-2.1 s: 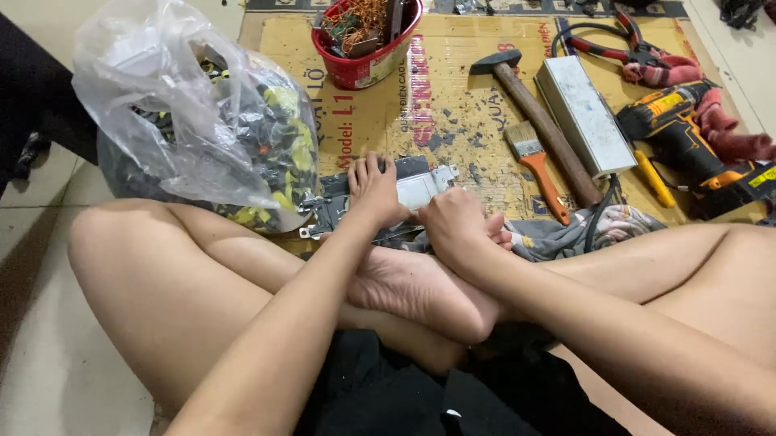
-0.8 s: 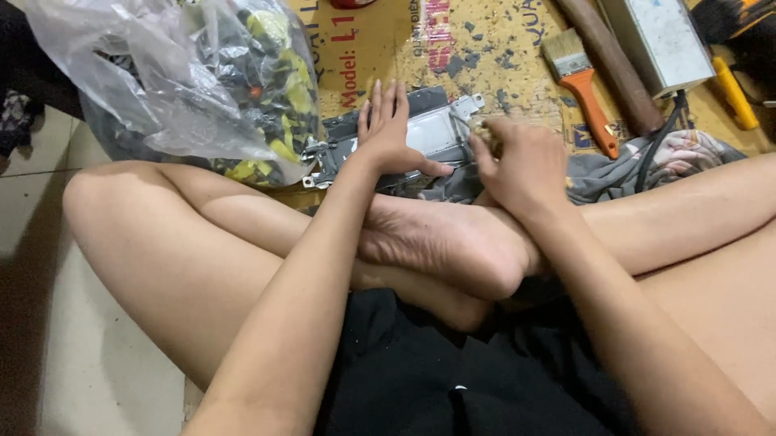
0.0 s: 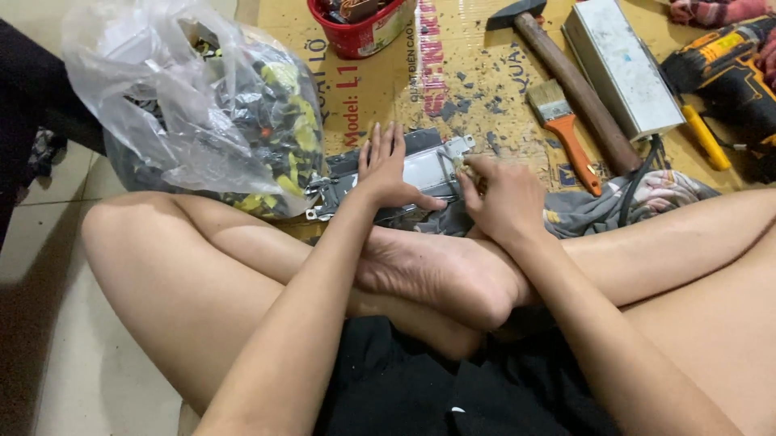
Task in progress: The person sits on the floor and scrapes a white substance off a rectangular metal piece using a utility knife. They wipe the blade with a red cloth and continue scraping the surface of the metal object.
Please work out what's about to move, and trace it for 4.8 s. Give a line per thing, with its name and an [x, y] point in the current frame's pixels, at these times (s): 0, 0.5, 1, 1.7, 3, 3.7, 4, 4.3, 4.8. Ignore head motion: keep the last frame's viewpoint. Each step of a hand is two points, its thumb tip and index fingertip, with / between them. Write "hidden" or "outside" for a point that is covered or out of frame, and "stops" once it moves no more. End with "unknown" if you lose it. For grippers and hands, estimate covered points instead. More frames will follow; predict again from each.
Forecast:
scraper with tape-wrapped handle: [468, 173] [478, 167] [473, 174] [455, 195] [478, 210] [472, 207] [464, 209] [477, 211] [478, 175]
left hand: [444, 207]/[399, 126] [444, 207]/[399, 125] [441, 208]/[397, 126] [436, 207]/[392, 126] [431, 209]/[387, 126] stops
right hand: [463, 182]/[466, 166] [476, 176]/[484, 159] [476, 189]/[480, 169] [456, 203]/[455, 185] [472, 216]/[480, 201] [470, 210]/[474, 194] [458, 214]/[465, 199] [473, 212]/[477, 197] [474, 185]/[479, 164]

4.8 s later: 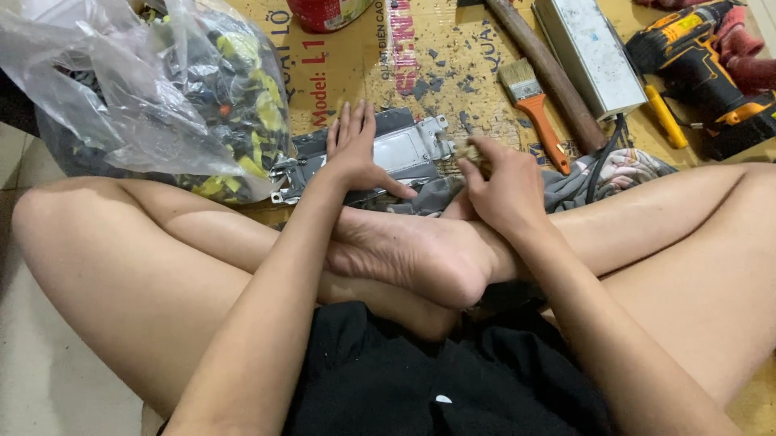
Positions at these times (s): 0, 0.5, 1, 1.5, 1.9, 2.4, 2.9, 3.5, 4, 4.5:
gray rectangular metal casing: [366, 157] [368, 161] [369, 161] [369, 160] [350, 108] [346, 123] [258, 150] [222, 148] [223, 148] [219, 155]
scraper with tape-wrapped handle: [470, 154] [442, 186] [505, 153] [542, 172] stops
orange-handled paintbrush: [532, 107] [532, 107] [532, 107] [543, 105] [441, 109] [472, 88] [526, 46] [342, 149] [376, 168] [309, 156]
left hand: [416, 193]/[370, 103] [412, 199]/[369, 108] [406, 203]/[379, 113] [372, 205]/[350, 119] [361, 161]/[351, 63] [346, 168]/[340, 68] [306, 183]/[229, 106] [272, 179]/[175, 110] [267, 180]/[179, 112] [261, 183]/[173, 118]
right hand: [463, 166]/[467, 145] [433, 200]/[425, 179] [502, 164]/[506, 140] [543, 143]/[555, 121] [443, 138]/[430, 130] [469, 125]/[450, 115] [517, 57]/[500, 56] [320, 161]/[325, 170] [365, 198]/[358, 187] [302, 170]/[296, 159]

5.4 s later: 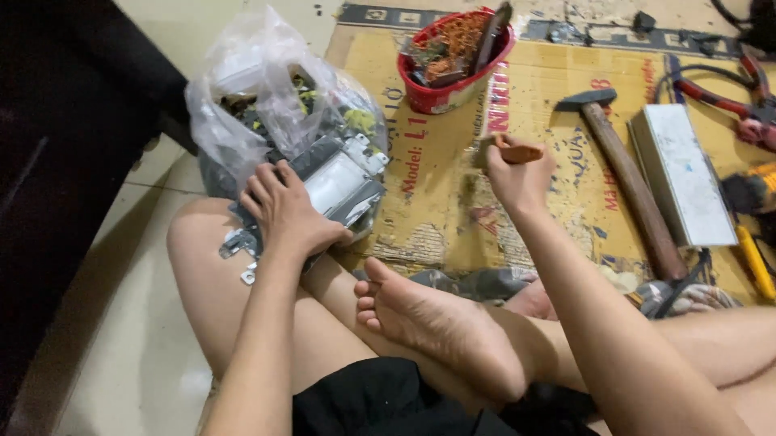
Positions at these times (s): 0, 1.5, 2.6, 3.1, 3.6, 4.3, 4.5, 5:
gray rectangular metal casing: [312, 201] [310, 202] [320, 203] [322, 200] [329, 201] stops
orange-handled paintbrush: [509, 153] [491, 188] [435, 140] [573, 123] [532, 128] [611, 123] [591, 141] [631, 165]
left hand: [343, 237]/[286, 166] [347, 237]/[286, 165] [358, 238]/[290, 167] [364, 235]/[294, 166] [358, 240]/[301, 167] [364, 239]/[305, 168] stops
right hand: [495, 143]/[491, 151] [471, 185]/[475, 172] [412, 140]/[418, 127] [551, 117]/[565, 111] [521, 135]/[512, 130] [601, 130]/[600, 122] [570, 145]/[571, 142] [619, 164]/[613, 181]

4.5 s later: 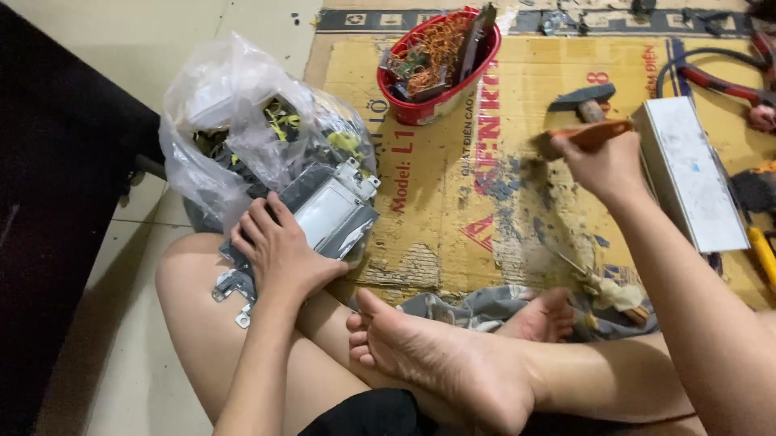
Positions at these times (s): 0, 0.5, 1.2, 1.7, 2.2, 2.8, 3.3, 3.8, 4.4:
gray rectangular metal casing: [301, 233] [298, 238] [279, 251] stops
scraper with tape-wrapped handle: [606, 291] [606, 291] [590, 284] [620, 282] [600, 305] [598, 300] [614, 311] [596, 298] [607, 304]
orange-handled paintbrush: [580, 138] [626, 160] [730, 239] [718, 248] [611, 218] [579, 209] [550, 242] [558, 239] [521, 218]
left hand: [346, 264]/[270, 198] [343, 270]/[266, 202] [553, 256]/[559, 252] [578, 297]/[599, 261] [572, 321]/[566, 308] [583, 322]/[575, 333] [583, 321]/[579, 309] [585, 313]/[569, 298] [589, 325]/[570, 312]
right hand: [556, 144]/[558, 141] [613, 160]/[607, 178] [711, 231]/[722, 220] [704, 239]/[709, 218] [590, 213]/[595, 232] [552, 201]/[555, 191] [528, 253]/[525, 243] [547, 252]/[542, 241] [505, 234]/[501, 221]

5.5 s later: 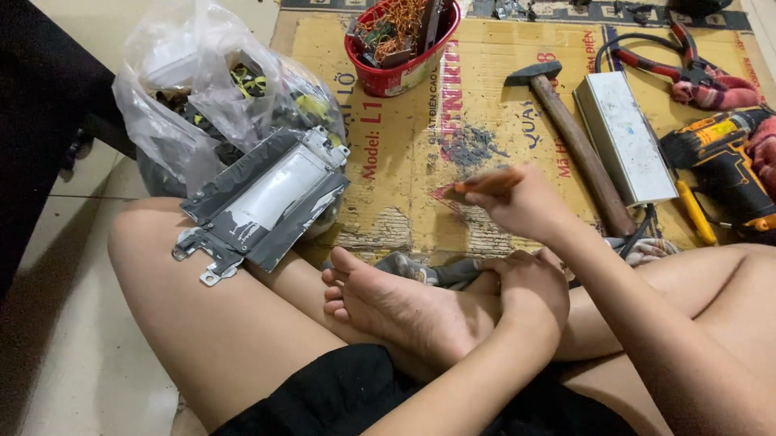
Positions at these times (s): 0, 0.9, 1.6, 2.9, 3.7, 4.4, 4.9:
scraper with tape-wrapped handle: [552, 257] [556, 252] [555, 249] [548, 250] [452, 213] [440, 210] [446, 214]
orange-handled paintbrush: [475, 187] [375, 201] [534, 210] [480, 170] [400, 139] [464, 107] [482, 104]
left hand: [550, 271]/[528, 261] [545, 273]/[535, 263] [538, 269]/[531, 259] [543, 268]/[530, 258] [453, 223]/[439, 232] [431, 229]/[427, 237] [445, 226]/[431, 236]
right hand: [467, 202]/[463, 196] [368, 211]/[372, 209] [532, 226]/[520, 217] [472, 180]/[467, 173] [387, 145]/[390, 140] [459, 104]/[461, 107] [474, 108]/[475, 102]

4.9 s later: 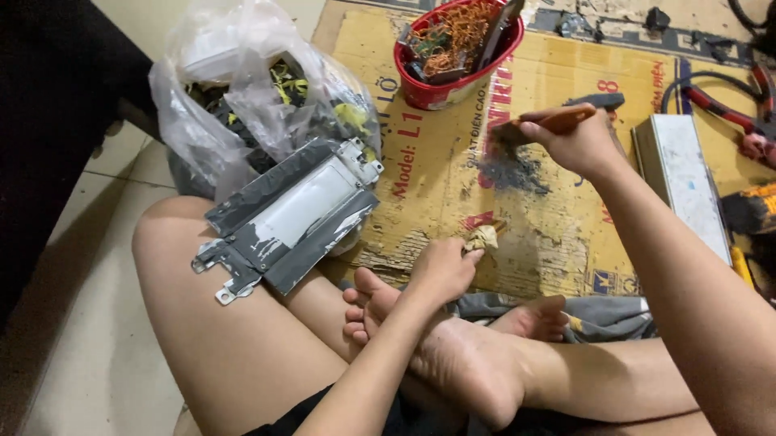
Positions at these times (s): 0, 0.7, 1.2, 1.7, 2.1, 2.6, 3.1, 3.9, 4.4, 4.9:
gray rectangular metal casing: [291, 218] [291, 218] [291, 218] [291, 218] [291, 218] [291, 218] [291, 218] [291, 218] [291, 218] [314, 199]
scraper with tape-wrapped handle: [480, 239] [479, 240] [483, 243] [482, 242] [479, 240] [479, 240] [476, 238] [480, 226] [535, 273] [565, 257]
orange-handled paintbrush: [536, 125] [612, 159] [585, 131] [532, 135] [514, 143] [511, 94] [597, 102] [626, 154] stops
left hand: [478, 252]/[460, 260] [477, 256]/[458, 266] [481, 258]/[461, 266] [481, 258]/[459, 264] [476, 259]/[459, 264] [476, 257]/[460, 262] [473, 252]/[456, 260] [471, 234]/[457, 253] [462, 248]/[438, 208] [290, 166]/[276, 175]
right hand: [526, 129]/[528, 122] [604, 154]/[601, 167] [573, 134]/[575, 144] [507, 143]/[536, 142] [492, 157]/[493, 146] [491, 97]/[503, 90] [580, 107]/[590, 109] [713, 195]/[722, 143] [533, 279]/[530, 266] [556, 262]/[553, 248]

